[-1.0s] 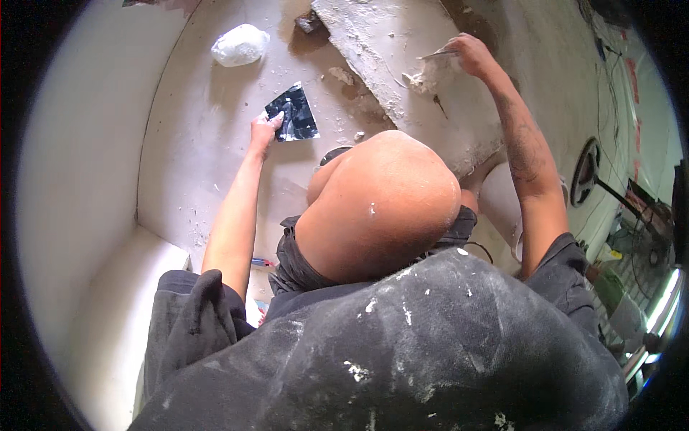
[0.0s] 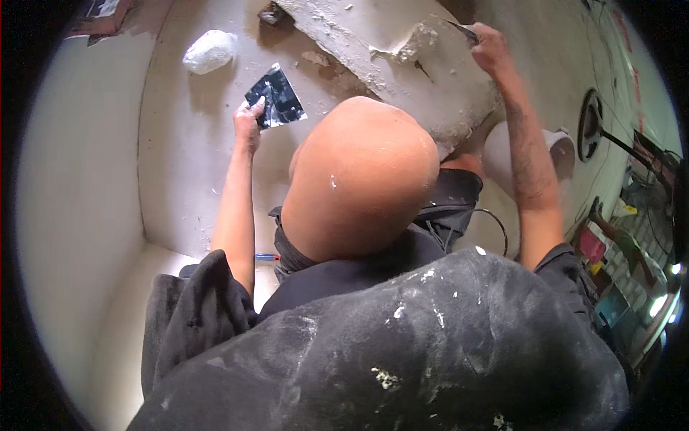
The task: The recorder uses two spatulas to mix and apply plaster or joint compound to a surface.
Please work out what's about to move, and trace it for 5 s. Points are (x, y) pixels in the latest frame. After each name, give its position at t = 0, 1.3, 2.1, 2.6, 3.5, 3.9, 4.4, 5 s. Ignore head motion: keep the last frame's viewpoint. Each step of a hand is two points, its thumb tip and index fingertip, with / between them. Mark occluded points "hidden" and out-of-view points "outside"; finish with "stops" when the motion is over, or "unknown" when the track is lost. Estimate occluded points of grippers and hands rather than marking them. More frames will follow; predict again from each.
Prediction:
dark blue steel scraper: (277, 98) (309, 87) (321, 70) (351, 48) (415, 5) (419, 4) (448, 6) (437, 19)
dark steel scraper: (463, 31) (421, 21) (431, 15) (458, 46) (493, 31) (482, 42) (442, 59) (521, 70)
lump of white plaster: (418, 41) (408, 28) (418, 8) (438, 29) (487, 7) (465, 11) (478, 9) (455, 30)
left hand: (264, 106)/(266, 97) (296, 89)/(299, 82) (315, 68)/(316, 61) (349, 42)/(352, 41) outside outside outside outside/(434, 4)
right hand: (476, 40)/(463, 29) (431, 33)/(429, 28) (440, 24)/(435, 23) (459, 51)/(453, 43) (492, 35)/(510, 30) (477, 55)/(482, 25) (455, 69)/(442, 46) (533, 64)/(509, 44)

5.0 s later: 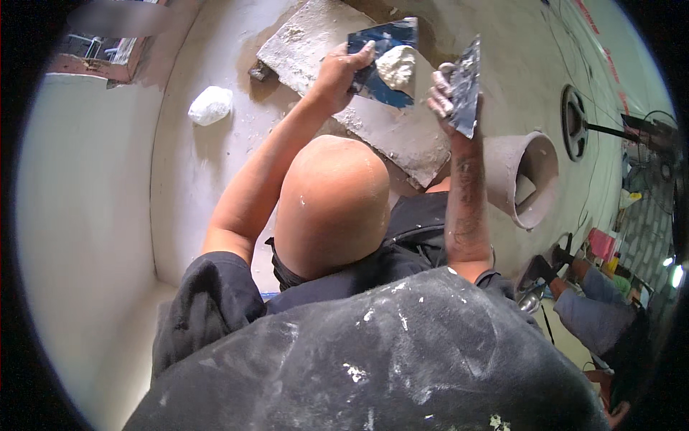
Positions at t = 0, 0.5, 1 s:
dark blue steel scraper: (383, 62) (389, 57) (358, 66)
dark steel scraper: (465, 86) (424, 41) (447, 81)
lump of white plaster: (397, 68) (408, 63) (376, 68)
left hand: (372, 48)/(379, 50) (377, 37)/(385, 41) (348, 56)/(355, 58)
right hand: (476, 77)/(449, 66) (429, 50)/(425, 56) (441, 86)/(452, 77)

